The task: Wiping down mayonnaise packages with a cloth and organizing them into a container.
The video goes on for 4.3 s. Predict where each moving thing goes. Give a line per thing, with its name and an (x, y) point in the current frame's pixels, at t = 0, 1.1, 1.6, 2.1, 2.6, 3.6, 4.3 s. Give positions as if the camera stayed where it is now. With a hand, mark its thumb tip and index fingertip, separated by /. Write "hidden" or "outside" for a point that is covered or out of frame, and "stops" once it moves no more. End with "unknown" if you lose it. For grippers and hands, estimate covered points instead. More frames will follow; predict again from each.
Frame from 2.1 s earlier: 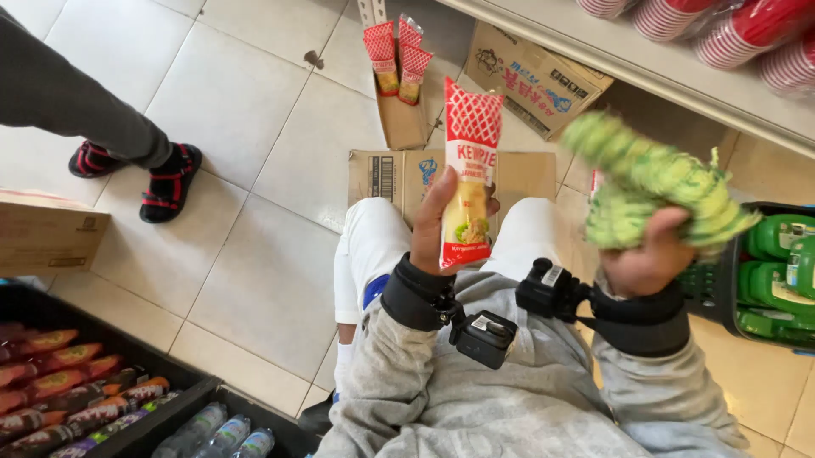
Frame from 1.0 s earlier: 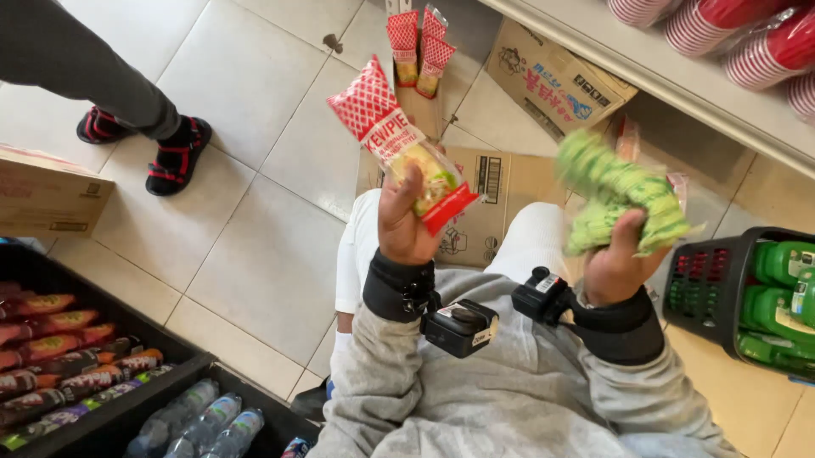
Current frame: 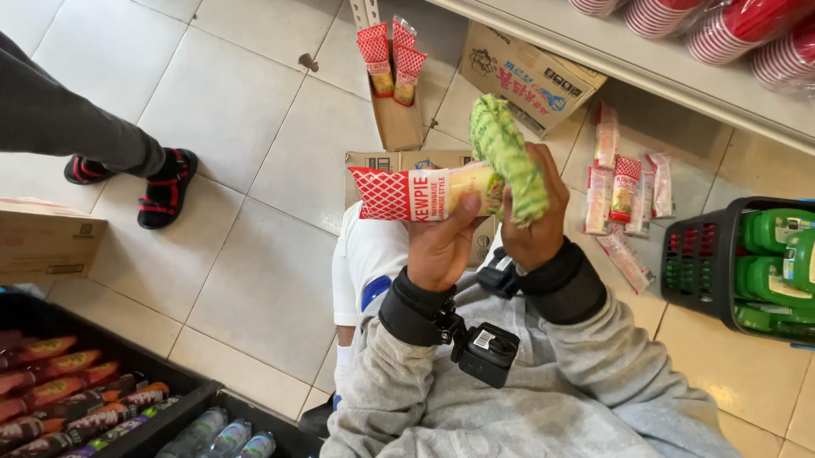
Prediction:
green striped cloth: (507, 155) (491, 155) (469, 262) (452, 222) (456, 249) (456, 103) (374, 49)
Kewpie mayonnaise package: (427, 193) (481, 215) (437, 177) (421, 198) (437, 183) (429, 156) (378, 72)
left hand: (469, 199)/(452, 167) (425, 189)/(479, 176) (433, 187)/(480, 191) (433, 205)/(462, 199) (440, 174)/(483, 157) (431, 129)/(425, 110) (360, 58)/(361, 48)
right hand: (504, 181)/(502, 156) (481, 188)/(474, 155) (483, 306)/(454, 272) (458, 262)/(438, 207) (474, 276)/(458, 248) (459, 108)/(456, 82) (376, 51)/(376, 39)

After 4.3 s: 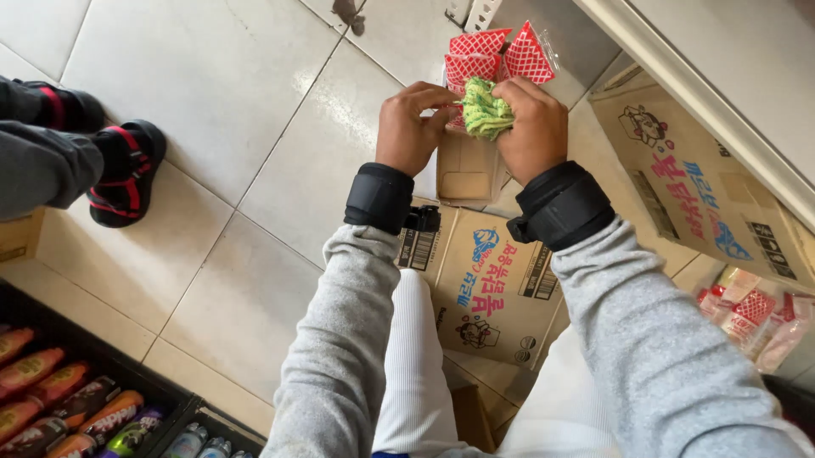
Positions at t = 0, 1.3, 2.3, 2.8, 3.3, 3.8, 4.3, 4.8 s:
green striped cloth: (484, 108) outside (718, 246) (706, 242) outside outside outside outside
Kewpie mayonnaise package: (469, 79) (471, 52) stops
Kewpie mayonnaise package: (735, 282) (735, 282) (692, 219) (670, 217) (719, 273) outside outside outside
left hand: (454, 110)/(460, 94) (788, 302)/(770, 291) (708, 225)/(686, 238) (668, 220)/(646, 232) (734, 255)/(728, 266) outside/(710, 453) outside outside
right hand: (487, 112)/(495, 94) outside (719, 251)/(719, 236) (699, 257)/(709, 244) outside outside outside outside

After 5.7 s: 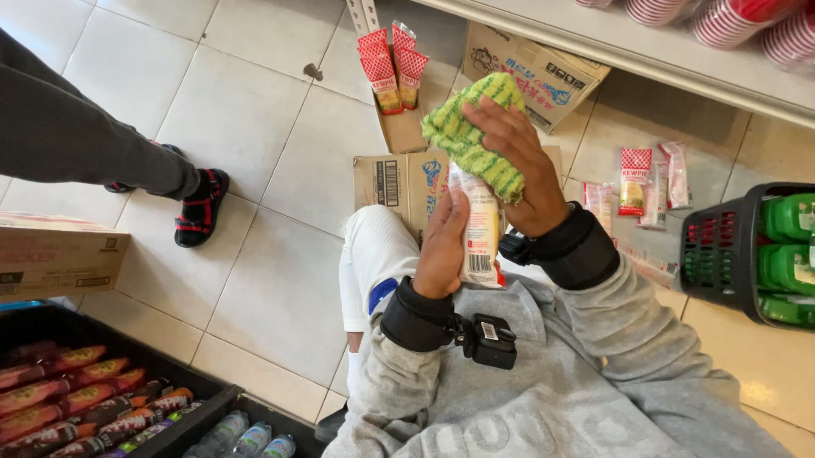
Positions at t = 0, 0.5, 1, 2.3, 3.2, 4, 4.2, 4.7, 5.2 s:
green striped cloth: (478, 131) (549, 234) (464, 145) (451, 250) (577, 216) (440, 269) (458, 178) (439, 268) (597, 148)
Kewpie mayonnaise package: (478, 223) (425, 186) (471, 228) (402, 154) (403, 173) (427, 163) (445, 257) (462, 163) (472, 203)
left hand: (458, 194)/(478, 179) (394, 181)/(432, 176) (405, 196)/(466, 182) (378, 180)/(449, 140) (374, 188)/(412, 167) (404, 184)/(448, 170) (423, 214)/(463, 216) (429, 211)/(454, 193) (456, 226)/(472, 177)
right hand: (473, 183)/(468, 149) (588, 232)/(559, 228) (462, 215)/(443, 167) (471, 292)/(475, 269) (557, 212)/(549, 188) (471, 309)/(429, 287) (465, 253)/(434, 216) (473, 320)/(440, 302) (537, 211)/(538, 166)

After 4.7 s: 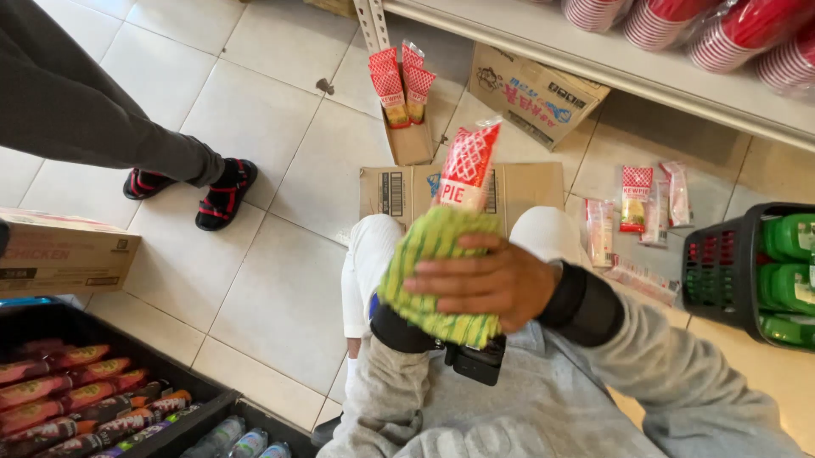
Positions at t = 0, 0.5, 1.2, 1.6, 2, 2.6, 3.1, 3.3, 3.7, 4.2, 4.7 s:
green striped cloth: (439, 274) (588, 165) (503, 164) (589, 182) (703, 106) (466, 287) (558, 114) (495, 136) (452, 106) (455, 129) (453, 109)
Kewpie mayonnaise package: (465, 178) (472, 213) (488, 249) (505, 265) (477, 243) (451, 181) (456, 196) (462, 168) (426, 119) (430, 132) (427, 115)
left hand: (432, 223)/(457, 206) (457, 234)/(473, 189) (487, 286)/(500, 227) (455, 230)/(520, 241) (474, 273)/(489, 234) (381, 222)/(480, 214) (438, 205)/(477, 198) (468, 192)/(449, 166) (430, 134)/(416, 112) (417, 81)/(418, 65) (408, 67)/(401, 41)
right hand: (470, 325)/(440, 306) (533, 222)/(535, 180) (499, 198)/(500, 171) (563, 195)/(534, 180) (714, 110)/(743, 87) (520, 334)/(484, 308) (573, 124)/(559, 121) (498, 132)/(490, 133) (450, 120)/(449, 107) (452, 138)/(451, 124) (448, 119)/(451, 109)

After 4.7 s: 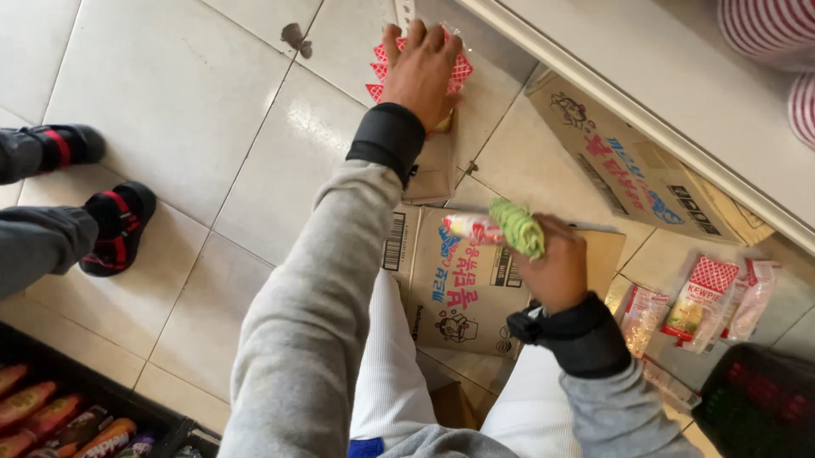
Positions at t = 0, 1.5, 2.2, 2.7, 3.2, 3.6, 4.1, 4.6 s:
green striped cloth: (517, 226) (499, 120) (563, 148) (786, 396) (748, 446) (699, 393) (711, 409) outside
Kewpie mayonnaise package: (472, 229) (471, 122) (450, 145) stops
Kewpie mayonnaise package: (641, 321) (641, 321) (641, 321) (641, 321) (641, 321) (625, 332) (674, 374) outside
left hand: (454, 92)/(452, 43) (457, 136)/(457, 143) (441, 153)/(449, 168) (593, 263)/(597, 259) (716, 355)/(678, 348) (643, 322)/(595, 323) (708, 361)/(657, 370) outside
right hand: (504, 241)/(513, 225) (478, 123)/(499, 117) (559, 156)/(562, 148) (783, 412)/(799, 390) (754, 446)/(753, 432) (706, 392)/(695, 379) (727, 407)/(707, 385) outside

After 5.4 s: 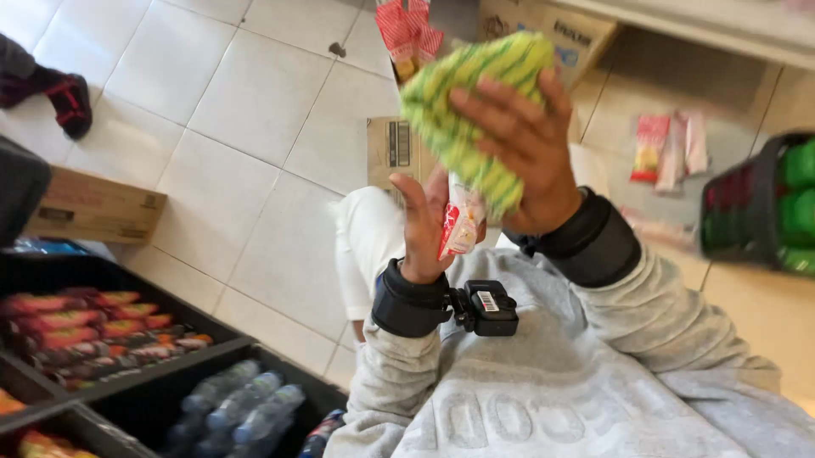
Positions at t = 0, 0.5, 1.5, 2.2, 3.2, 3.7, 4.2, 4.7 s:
green striped cloth: (471, 112) (425, 120) (443, 141) (562, 114) (461, 121) (539, 98) (437, 158) (565, 42)
Kewpie mayonnaise package: (461, 219) (405, 213) (467, 73) (418, 114) (403, 138) (469, 158) (500, 82) (470, 134)
left hand: (409, 199)/(458, 155) (371, 139)/(437, 131) (393, 114)/(465, 96) (398, 111)/(428, 98) (404, 131)/(426, 113) (434, 174)/(435, 142) (431, 163)/(433, 128) (438, 174)/(445, 141)
right hand: (463, 183)/(461, 144) (419, 189)/(407, 150) (449, 179)/(440, 156) (585, 111)/(543, 119) (458, 138)/(467, 116) (546, 96)/(551, 72) (446, 205)/(433, 180) (548, 93)/(543, 42)

